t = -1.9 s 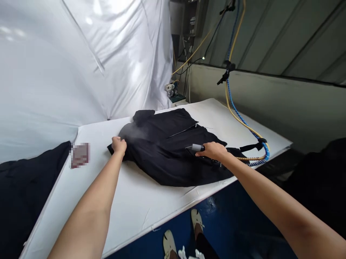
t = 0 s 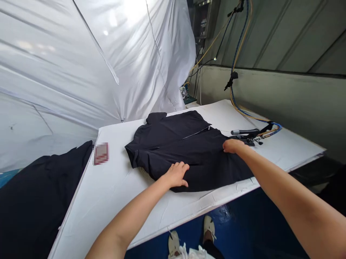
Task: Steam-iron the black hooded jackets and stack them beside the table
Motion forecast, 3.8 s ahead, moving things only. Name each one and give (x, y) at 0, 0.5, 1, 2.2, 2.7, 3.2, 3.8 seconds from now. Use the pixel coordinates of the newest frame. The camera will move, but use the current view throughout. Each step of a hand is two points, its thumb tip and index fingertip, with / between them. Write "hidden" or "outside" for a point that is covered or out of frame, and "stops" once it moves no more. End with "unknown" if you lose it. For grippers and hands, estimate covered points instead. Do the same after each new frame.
black hooded jacket: (181, 151) (173, 139) (177, 142) (179, 144) (175, 138) (180, 145) (177, 146)
left hand: (189, 182)/(189, 170) (166, 153)/(157, 148) (166, 164)/(163, 157) (159, 130)/(159, 130) (152, 132)/(150, 128) (150, 133)/(149, 134) (177, 141)/(172, 135)
right hand: (223, 150)/(223, 149) (189, 138)/(190, 138) (185, 145)/(187, 143) (170, 121)/(171, 120) (161, 112)/(163, 113) (198, 113)/(192, 115) (203, 142)/(206, 141)

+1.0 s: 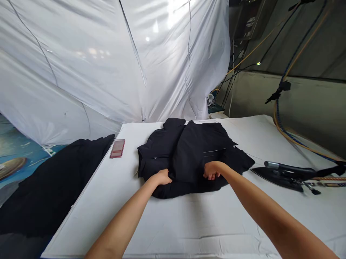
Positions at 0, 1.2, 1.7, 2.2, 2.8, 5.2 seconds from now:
black hooded jacket: (189, 157) (191, 158) (188, 149) (192, 160) (188, 161) outside
left hand: (171, 179)/(171, 170) (172, 140)/(173, 139) (166, 139)/(165, 134) (164, 139)/(162, 139) (189, 156)/(186, 148) unknown
right hand: (198, 163)/(201, 161) (186, 131)/(188, 130) (179, 119)/(181, 121) (221, 129)/(214, 129) (220, 165)/(225, 164) outside

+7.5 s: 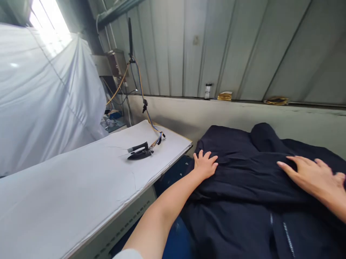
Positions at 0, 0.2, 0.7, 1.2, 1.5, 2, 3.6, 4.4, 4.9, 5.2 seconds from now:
black hooded jacket: (262, 191) (234, 182) hidden hidden hidden hidden hidden hidden hidden hidden
black hooded jacket: hidden hidden outside outside outside outside hidden outside (66, 180) (72, 181)
left hand: (217, 164)/(217, 156) (184, 152)/(187, 148) (21, 190)/(32, 185) outside outside outside unknown

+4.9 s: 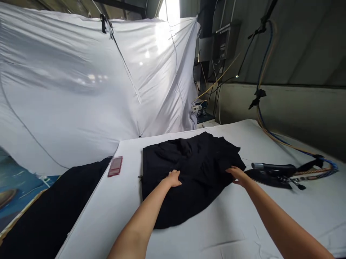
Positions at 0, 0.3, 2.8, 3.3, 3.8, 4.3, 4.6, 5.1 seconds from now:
black hooded jacket: (187, 173) (189, 175) (205, 154) (205, 153) (208, 152) (199, 159) (197, 138) (200, 152)
left hand: (181, 185)/(181, 172) (177, 183)/(176, 164) (162, 156)/(155, 150) (185, 160)/(183, 149) (191, 159)/(199, 149) (164, 179)/(162, 166) (157, 144)/(154, 139) (165, 178)/(166, 178)

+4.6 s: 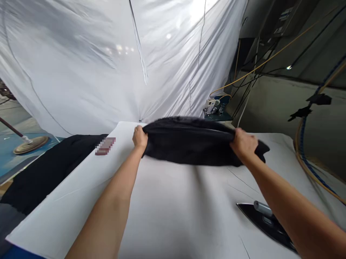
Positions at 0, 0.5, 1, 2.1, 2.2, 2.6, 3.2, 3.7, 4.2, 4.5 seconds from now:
black steam iron with grey handle: (265, 222) (265, 222) (265, 222) (324, 242) (313, 239) (271, 228) (244, 220) (219, 206) (205, 202) (190, 201)
black hooded jacket: (195, 142) (195, 160) (193, 162) (192, 167) (192, 167) (192, 167) (196, 167) (196, 167) (205, 167) (200, 167)
left hand: (146, 137)/(143, 130) (144, 176)/(146, 176) (177, 186)/(175, 169) (262, 235)/(260, 218) (251, 226)/(252, 213) (196, 197)/(198, 194) (145, 178)/(140, 174) (155, 187)/(159, 186) (157, 189)/(156, 179) (150, 185)/(150, 175)
right hand: (232, 142)/(233, 136) (236, 192)/(222, 182) (235, 194)/(226, 178) (311, 220)/(312, 220) unknown

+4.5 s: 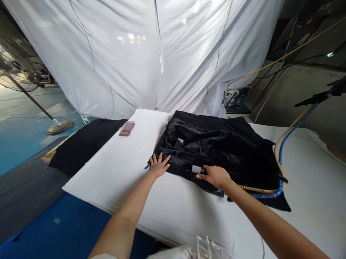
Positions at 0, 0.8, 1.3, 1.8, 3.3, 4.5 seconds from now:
black steam iron with grey handle: (207, 180) (172, 171) (162, 167) (158, 164) (198, 183) (289, 223)
black hooded jacket: (217, 153) (208, 149) (205, 149) (205, 149) (204, 150) (199, 154)
left hand: (168, 165)/(168, 157) (153, 157)/(159, 151) (145, 150)/(149, 148) (139, 145)/(143, 142) (155, 157)/(159, 154) (210, 178)/(216, 176)
right hand: (197, 174)/(204, 173) (165, 166)/(173, 164) (155, 160)/(165, 161) (149, 157)/(159, 158) (189, 173)/(198, 175) (276, 198)/(288, 210)

